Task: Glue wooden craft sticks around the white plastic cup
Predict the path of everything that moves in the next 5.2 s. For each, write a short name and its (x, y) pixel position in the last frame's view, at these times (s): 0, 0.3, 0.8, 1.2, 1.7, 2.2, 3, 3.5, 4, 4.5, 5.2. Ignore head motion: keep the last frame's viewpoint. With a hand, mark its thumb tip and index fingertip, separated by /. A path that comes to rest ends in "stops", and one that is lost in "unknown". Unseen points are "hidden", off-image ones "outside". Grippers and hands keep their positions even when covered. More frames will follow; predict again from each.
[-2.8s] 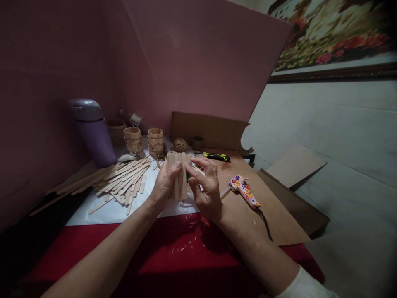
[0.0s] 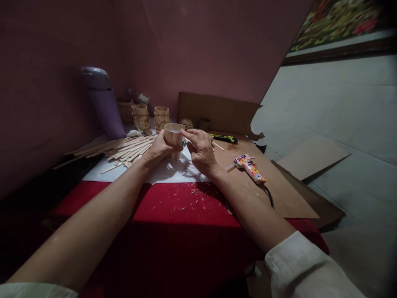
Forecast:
left hand: (184, 149)/(174, 133) (184, 149)/(175, 134) (183, 149)/(175, 134) (183, 149)/(174, 134) (180, 135)/(174, 131) (180, 134)/(177, 133) (183, 138)/(178, 135) (184, 137)/(176, 133) (183, 148)/(175, 131) stops
right hand: (187, 142)/(178, 130) (189, 143)/(179, 131) (190, 143)/(178, 132) (189, 143)/(180, 129) (183, 151)/(181, 136) (180, 148)/(184, 133) (181, 147)/(190, 131) (181, 147)/(190, 130) (194, 136)/(198, 131) (192, 139)/(190, 132) (187, 143)/(179, 131)

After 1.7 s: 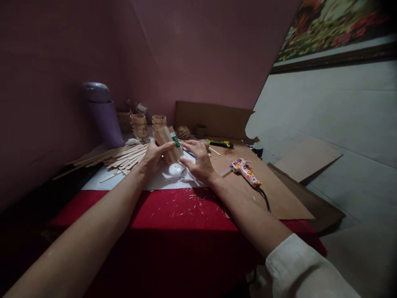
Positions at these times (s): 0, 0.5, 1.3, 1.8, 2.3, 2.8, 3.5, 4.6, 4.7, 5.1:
left hand: (177, 143)/(172, 139) (177, 142)/(175, 140) (180, 145)/(176, 142) (181, 145)/(174, 141) (180, 155)/(172, 139) stops
right hand: (180, 158)/(179, 143) (178, 155)/(181, 141) (178, 154)/(187, 138) (178, 154)/(187, 137) (191, 143)/(195, 138) (189, 146)/(187, 139) (184, 150)/(177, 139) stops

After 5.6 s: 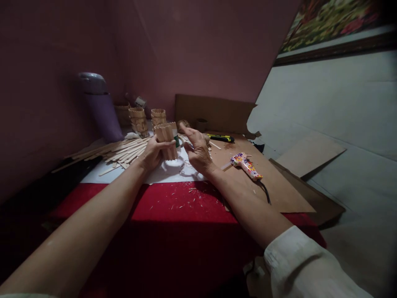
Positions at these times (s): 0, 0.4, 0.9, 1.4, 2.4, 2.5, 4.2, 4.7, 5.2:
left hand: (177, 143)/(173, 133) (177, 133)/(178, 135) stops
right hand: (185, 143)/(176, 125) (172, 157)/(173, 134) (175, 152)/(174, 140) (179, 151)/(173, 141) (190, 145)/(185, 141) (189, 145)/(184, 142) (189, 145)/(184, 142) (187, 148)/(183, 145) (187, 149)/(183, 146)

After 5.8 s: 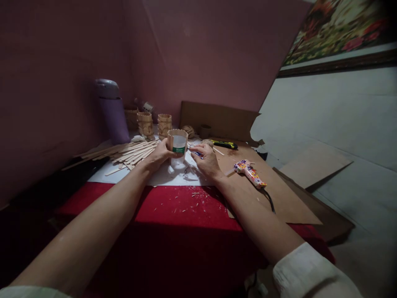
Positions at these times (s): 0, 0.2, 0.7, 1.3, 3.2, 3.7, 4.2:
plastic cup covered with craft sticks: (177, 148) (176, 147) (176, 148) (178, 156) (170, 144) stops
left hand: (183, 155)/(179, 144) (183, 152)/(179, 143) (182, 134)/(179, 145) (175, 145)/(172, 149) (170, 134)/(174, 137) (171, 134)/(173, 133) (174, 135)/(175, 134)
right hand: (191, 153)/(187, 150) (192, 153)/(188, 150) (188, 153)/(182, 149) (186, 154)/(180, 152) (206, 136)/(205, 131) (217, 153)/(214, 158) (209, 168)/(204, 167)

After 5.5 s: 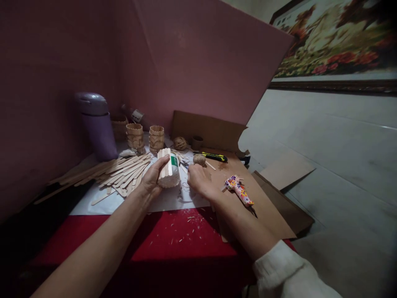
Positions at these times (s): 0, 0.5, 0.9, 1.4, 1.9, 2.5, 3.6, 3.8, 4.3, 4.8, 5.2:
plastic cup covered with craft sticks: (169, 168) (168, 167) (169, 167) (171, 167) (171, 167) (183, 175) stops
floral hot glue gun: (238, 189) (238, 189) (238, 189) (238, 186) (263, 178) (221, 191) (214, 187) (214, 188) (215, 187) (216, 186) (218, 186)
wooden craft stick: hidden (191, 172) (195, 192) (195, 192) (195, 192) hidden hidden hidden hidden hidden hidden
left hand: (171, 157)/(172, 157) (170, 156)/(171, 156) (169, 156)/(171, 157) (169, 156)/(174, 157) (170, 156)/(175, 156) (182, 163)/(193, 168) (183, 164)/(193, 169) (183, 164)/(193, 169) (183, 164)/(193, 170) stops

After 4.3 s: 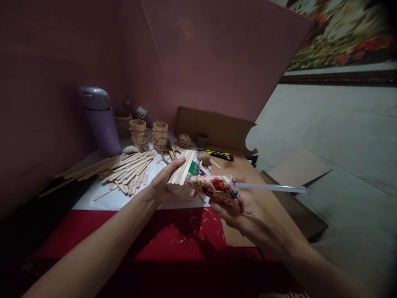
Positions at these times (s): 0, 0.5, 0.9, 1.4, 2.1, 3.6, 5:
plastic cup covered with craft sticks: (184, 174) (184, 174) (185, 174) (186, 175) (187, 176) (190, 179) (190, 181)
floral hot glue gun: (216, 188) (217, 187) (219, 186) (221, 185) (225, 182) (231, 177) (235, 175)
left hand: (185, 161)/(196, 167) (186, 162)/(196, 168) (187, 163)/(197, 170) (189, 163)/(200, 172) (190, 164)/(202, 173) (192, 167)/(201, 174) (192, 168)/(202, 175)
right hand: (207, 205)/(210, 208) (206, 204)/(211, 208) (207, 204)/(214, 203) (207, 200)/(216, 204) (212, 195)/(230, 209) (219, 188)/(233, 203) (222, 184)/(235, 201)

